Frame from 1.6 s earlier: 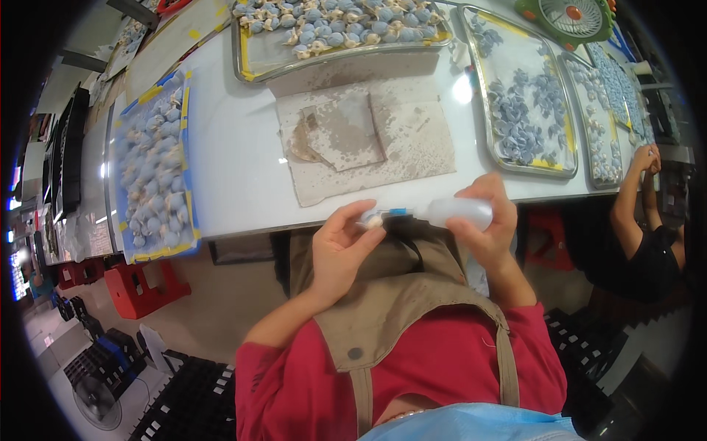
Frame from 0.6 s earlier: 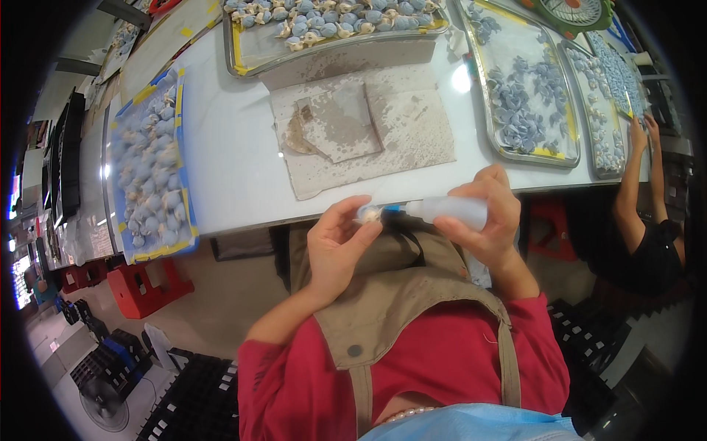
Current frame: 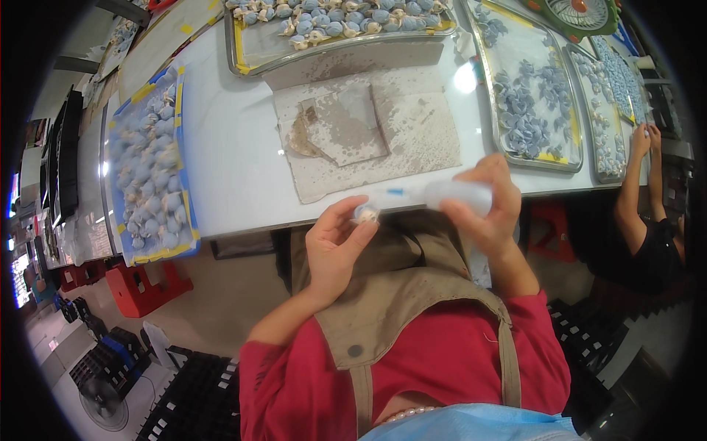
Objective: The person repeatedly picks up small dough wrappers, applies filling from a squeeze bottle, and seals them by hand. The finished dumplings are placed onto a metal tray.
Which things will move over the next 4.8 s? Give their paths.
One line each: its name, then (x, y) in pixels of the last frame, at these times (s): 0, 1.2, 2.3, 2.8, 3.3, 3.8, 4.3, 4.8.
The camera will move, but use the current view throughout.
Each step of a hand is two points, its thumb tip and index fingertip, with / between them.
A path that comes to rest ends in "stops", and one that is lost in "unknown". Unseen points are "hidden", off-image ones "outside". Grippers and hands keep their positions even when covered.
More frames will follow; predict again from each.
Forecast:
white squeeze bottle with blue tip: (455, 197) (422, 108) stops
small blue and cream dumpling-like piece: (366, 215) (388, 205) (396, 225) (399, 243) (385, 239) (388, 233) (142, 220) hidden
small pale blue wrapper shell: hidden (414, 205) (399, 227) (401, 247) (386, 242) (390, 235) (142, 220) hidden
left hand: (370, 225)/(362, 199) (400, 230)/(390, 183) (395, 235)/(397, 204) (400, 257)/(404, 227) (384, 258)/(387, 222) (389, 250)/(395, 218) (153, 212)/(137, 207) (289, 28)/(295, 21)
right hand: (442, 198)/(460, 179) (432, 205)/(437, 192) (406, 230)/(403, 184) (409, 256)/(391, 219) (400, 248)/(372, 210) (404, 239)/(382, 204) (405, 186)/(395, 159) (449, 145)/(444, 132)

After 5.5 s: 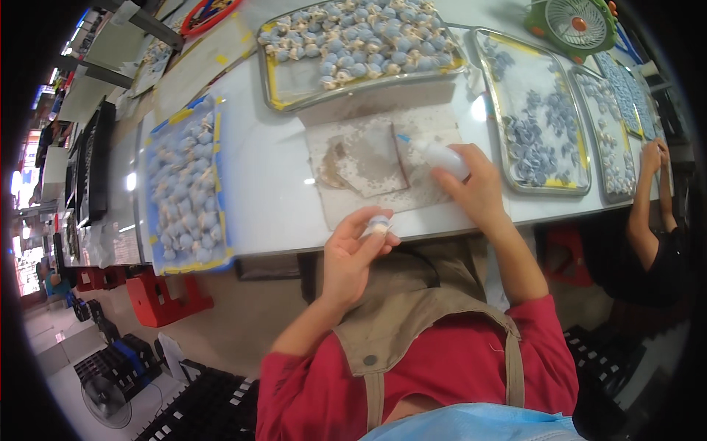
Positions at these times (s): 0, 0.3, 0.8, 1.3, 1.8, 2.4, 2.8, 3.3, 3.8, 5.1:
white squeeze bottle with blue tip: (442, 159) (468, 238) (464, 251) (466, 244) (441, 171) (434, 150) stops
small blue and cream dumpling-like piece: (377, 227) (395, 236) (395, 242) (395, 239) (391, 241) (414, 239) (425, 241) (418, 233) (414, 220) (416, 239)
small pale blue wrapper shell: hidden hidden hidden hidden hidden hidden (510, 119) (481, 183) (425, 222) (418, 243)
left hand: (382, 236)/(378, 210) (400, 248)/(394, 223) (403, 256)/(394, 228) (401, 251)/(390, 229) (386, 248)/(385, 226) (410, 249)/(411, 229) (422, 248)/(421, 229) (420, 243)/(417, 216) (416, 235)/(412, 203) (412, 246)/(417, 222)
right hand: (440, 171)/(449, 153) (460, 246)/(475, 224) (449, 258)/(469, 237) (453, 248)/(472, 232) (445, 172)/(454, 165) (513, 120)/(511, 114) (509, 122)/(506, 112) (478, 186)/(473, 166) (430, 232)/(431, 207) (424, 250)/(434, 233)

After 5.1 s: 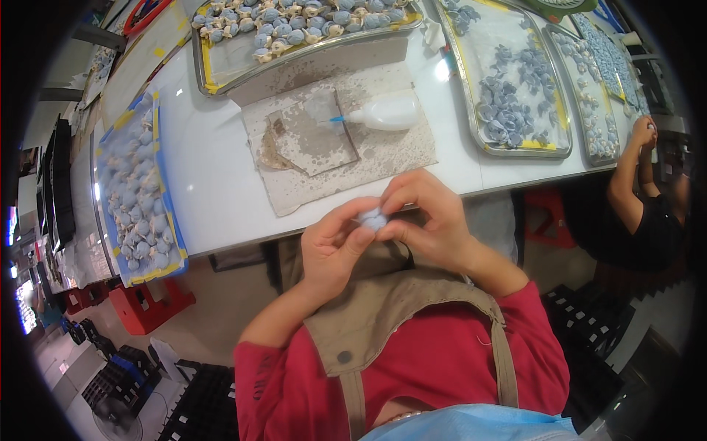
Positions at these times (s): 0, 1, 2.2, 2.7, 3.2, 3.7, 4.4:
white squeeze bottle with blue tip: (386, 112) (386, 112) (386, 112) (386, 112) (383, 115) (396, 139) (440, 218)
small blue and cream dumpling-like piece: (371, 218) (374, 231) (371, 237) hidden hidden hidden hidden
small blue and cream dumpling-like piece: hidden hidden hidden hidden (259, 41) (340, 210) (354, 218)
small pale blue wrapper shell: (374, 222) (375, 234) (372, 239) hidden hidden hidden hidden
left hand: (367, 227)/(372, 198) (373, 243)/(375, 213) (357, 248)/(351, 204) (150, 154)/(137, 151) (262, 50)/(262, 42) (326, 218)/(331, 184) (363, 233)/(352, 203)
right hand: (382, 229)/(391, 210) (380, 248)/(365, 205) (372, 253)/(358, 229) (395, 113)/(395, 96) (395, 117)/(401, 93) (395, 151)/(406, 126) (423, 229)/(447, 199)

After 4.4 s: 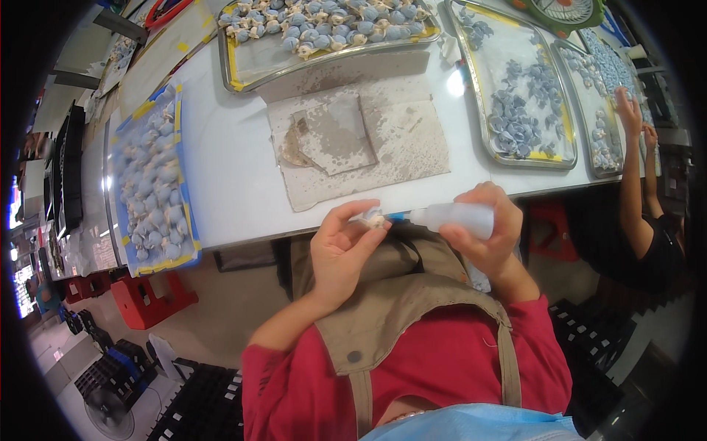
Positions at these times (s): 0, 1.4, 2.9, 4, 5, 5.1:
white squeeze bottle with blue tip: (455, 218) (408, 128) (408, 115) stops
small blue and cream dumpling-like piece: (372, 218) (355, 217) (385, 205) (396, 230) (370, 229) (370, 227)
small pale blue wrapper shell: hidden hidden (392, 213) (397, 233) (370, 230) (370, 228)
left hand: (380, 233)/(370, 204) (357, 229)/(345, 200) (385, 224)/(376, 188) (397, 250)/(398, 216) (359, 247)/(364, 201) (357, 244)/(347, 183)
right hand: (438, 229)/(462, 202) (418, 126)/(425, 121) (398, 223)/(400, 201) (402, 252)/(375, 209) (375, 253)/(355, 211) (376, 253)/(354, 209)

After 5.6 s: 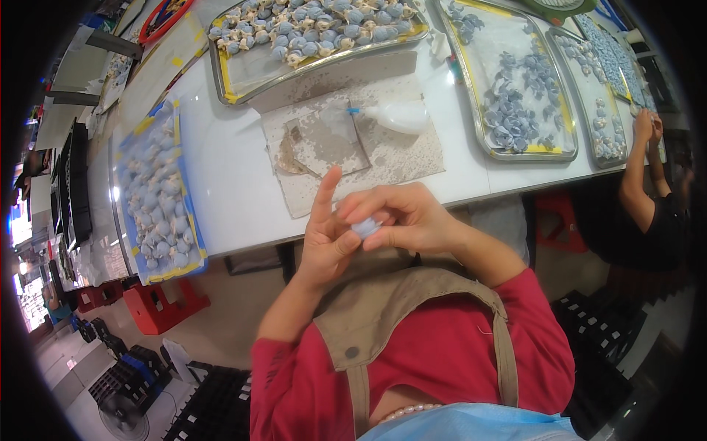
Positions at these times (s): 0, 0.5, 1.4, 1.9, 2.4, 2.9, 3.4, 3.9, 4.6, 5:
white squeeze bottle with blue tip: (398, 116) (398, 116) (402, 118) (441, 202) (434, 223) (438, 217) (435, 216) (437, 209) (400, 132) (398, 118)
small blue and cream dumpling-like piece: hidden hidden (270, 126) (362, 216) (365, 224) (364, 222) (361, 223) (362, 220) (363, 216) (383, 219)
left hand: (357, 236)/(327, 169) (211, 187)/(192, 166) (275, 126)/(273, 105) (371, 229)/(361, 201) (378, 238)/(366, 209) (374, 234)/(363, 209) (373, 234)/(362, 209) (373, 232)/(361, 207) (368, 230)/(361, 202) (389, 230)/(382, 204)
right hand: (370, 248)/(353, 222) (380, 187)/(372, 150) (409, 128)/(416, 101) (434, 210)/(450, 183) (420, 232)/(441, 208) (423, 225)/(445, 203) (420, 227)/(439, 204) (423, 216)/(441, 196) (428, 130)/(434, 117) (497, 125)/(492, 111)

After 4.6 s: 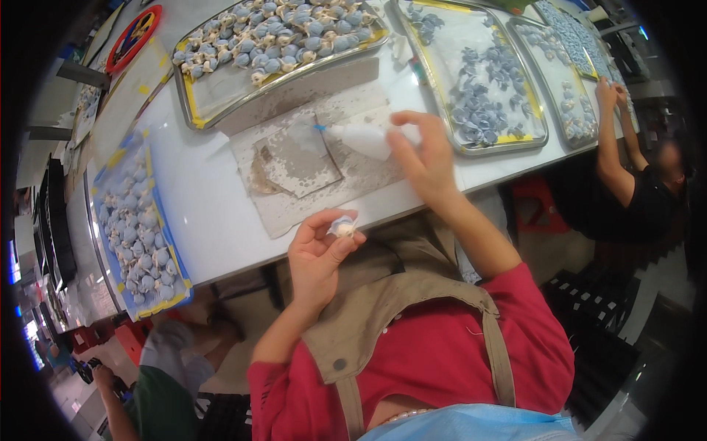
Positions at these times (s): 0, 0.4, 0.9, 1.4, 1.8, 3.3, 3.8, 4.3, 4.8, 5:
small blue and cream dumpling-like piece: (342, 227) (363, 227) (360, 229) (356, 230) (357, 233) (358, 250) (346, 242) (337, 236) hidden hidden
small pale blue wrapper shell: hidden hidden (473, 96) (370, 238) (359, 236) (359, 252) (347, 244) (337, 238) hidden hidden
left hand: (349, 241)/(338, 214) (370, 238)/(360, 213) (370, 239)/(360, 216) (369, 249)/(356, 216) (362, 247)/(355, 218) (356, 263)/(358, 237) (338, 260)/(343, 226) (336, 247)/(339, 223) (135, 205)/(127, 197) (192, 95)/(189, 83)
right hand: (398, 134)/(403, 120) (467, 121)/(460, 108) (476, 104)/(474, 90) (379, 242)/(377, 225) (376, 244)/(378, 236) (367, 262)/(341, 230) (359, 251)/(330, 219) (347, 240)/(321, 213) (394, 160)/(385, 146) (394, 155)/(385, 144)

